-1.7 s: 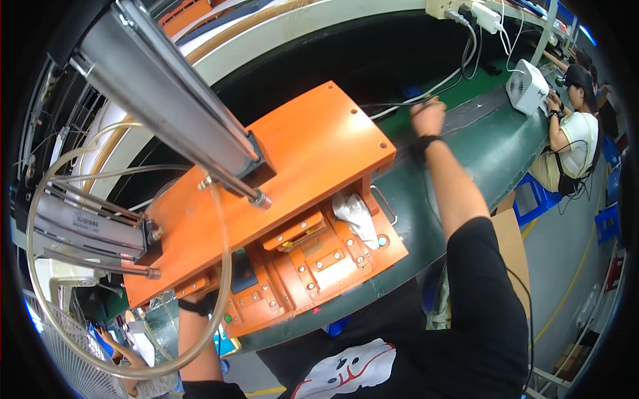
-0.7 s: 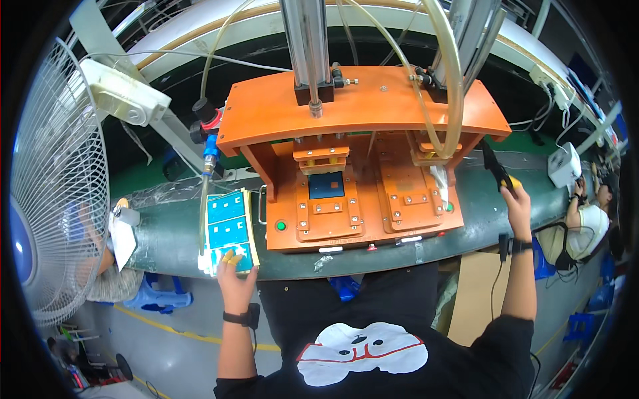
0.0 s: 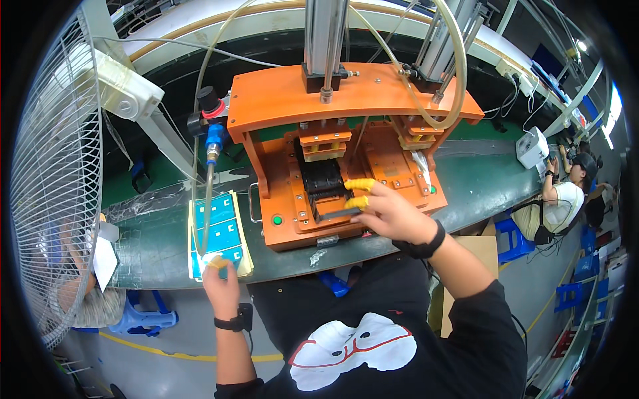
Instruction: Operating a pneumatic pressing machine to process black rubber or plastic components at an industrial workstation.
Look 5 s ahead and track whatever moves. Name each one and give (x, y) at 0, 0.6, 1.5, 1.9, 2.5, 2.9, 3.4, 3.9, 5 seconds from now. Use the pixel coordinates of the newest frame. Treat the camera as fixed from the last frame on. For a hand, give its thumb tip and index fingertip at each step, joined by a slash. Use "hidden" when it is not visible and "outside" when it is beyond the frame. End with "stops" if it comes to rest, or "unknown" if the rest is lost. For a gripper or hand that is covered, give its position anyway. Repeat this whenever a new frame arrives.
black plastic phone frame: (324, 185) (326, 186) (326, 186) (326, 186) (326, 186) (464, 195) (452, 146) hidden hidden
blue adhesive film: (225, 259) (219, 261) (140, 272) (259, 312) (302, 245) (310, 198) (315, 170) stops
left hand: (230, 266)/(224, 262) (205, 262)/(205, 263) (130, 280)/(134, 282) (229, 303)/(230, 296) (270, 225)/(275, 212) (284, 169)/(281, 164) (291, 164)/(290, 157) (239, 215)/(241, 224) (216, 168)/(213, 165)
right hand: (357, 223)/(349, 205) (313, 240)/(308, 198) (255, 302)/(241, 283) (340, 262)/(337, 249) (346, 222)/(345, 214) (501, 209)/(496, 206) (452, 150)/(449, 151) (432, 153)/(430, 153) (433, 156)/(431, 155)

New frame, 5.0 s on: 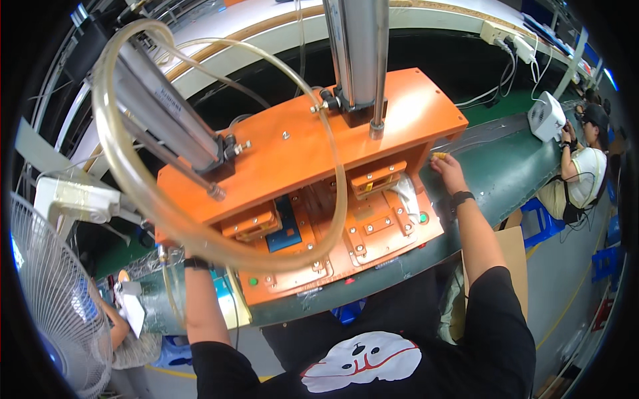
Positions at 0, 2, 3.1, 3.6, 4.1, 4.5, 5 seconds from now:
black plastic phone frame: hidden (286, 249) (286, 249) (286, 249) (334, 275) (490, 172) (447, 116)
blue adhesive film: (283, 226) hidden hidden hidden hidden (480, 166) hidden
blue adhesive film: (216, 289) (216, 289) (222, 286) (178, 315) (290, 280) (270, 231) (274, 237)
left hand: (205, 221)/(203, 218) (276, 318)/(251, 285) (230, 290)/(221, 285) (185, 328)/(181, 320) (267, 256)/(266, 236) (246, 215)/(244, 197) (248, 237)/(245, 221)
right hand: (434, 158)/(432, 156) (436, 134)/(439, 117) (263, 343)/(256, 328) (273, 325)/(265, 310) (388, 294)/(388, 273) (520, 194)/(510, 190) (453, 116)/(458, 121)

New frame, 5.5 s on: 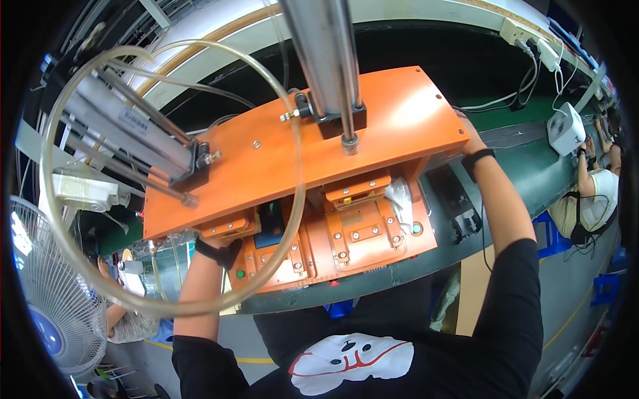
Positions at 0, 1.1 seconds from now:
left hand: (255, 205)/(255, 191) (222, 298)/(221, 294)
right hand: (442, 125)/(440, 125) (284, 279)/(273, 261)

